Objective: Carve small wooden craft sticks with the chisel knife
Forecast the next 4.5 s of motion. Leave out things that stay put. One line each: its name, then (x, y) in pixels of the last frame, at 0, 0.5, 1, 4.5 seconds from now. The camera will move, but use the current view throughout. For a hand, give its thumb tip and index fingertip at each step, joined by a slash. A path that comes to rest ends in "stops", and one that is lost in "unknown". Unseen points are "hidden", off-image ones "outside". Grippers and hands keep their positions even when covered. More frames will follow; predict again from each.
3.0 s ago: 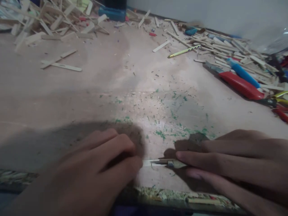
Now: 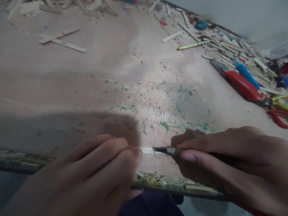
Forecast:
wooden-handled chisel knife: (177, 152) hidden hidden (173, 144)
left hand: (135, 181)/(130, 178) (138, 182)/(138, 173) (129, 175)/(139, 163) unknown

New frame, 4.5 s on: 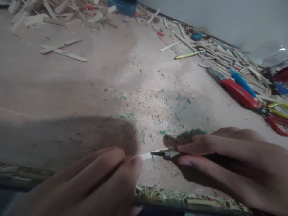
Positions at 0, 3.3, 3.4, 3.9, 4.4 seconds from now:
wooden-handled chisel knife: (174, 155) hidden hidden (193, 64) (191, 71)

